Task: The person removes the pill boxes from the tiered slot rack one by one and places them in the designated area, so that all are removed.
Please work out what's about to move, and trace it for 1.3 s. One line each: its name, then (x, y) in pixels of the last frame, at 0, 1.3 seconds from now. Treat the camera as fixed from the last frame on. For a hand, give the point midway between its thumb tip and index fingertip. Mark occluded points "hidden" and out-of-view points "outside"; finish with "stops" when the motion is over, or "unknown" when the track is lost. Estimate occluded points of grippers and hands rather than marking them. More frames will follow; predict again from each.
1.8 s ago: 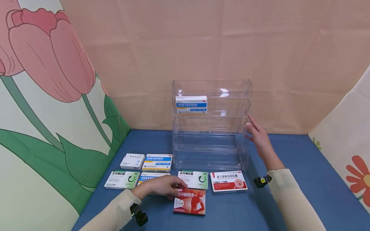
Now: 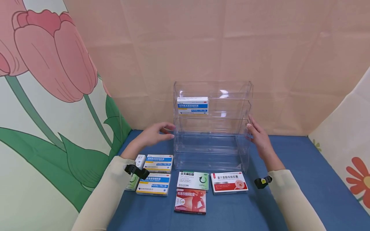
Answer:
left hand: (172, 133) (178, 97)

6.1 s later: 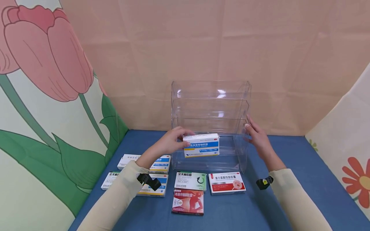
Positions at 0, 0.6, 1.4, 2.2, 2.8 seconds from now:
blue, white and yellow pill box: (201, 146) (209, 159) (220, 178) (228, 201) (229, 208)
left hand: (190, 140) (197, 153) (209, 171) (216, 191) (217, 198)

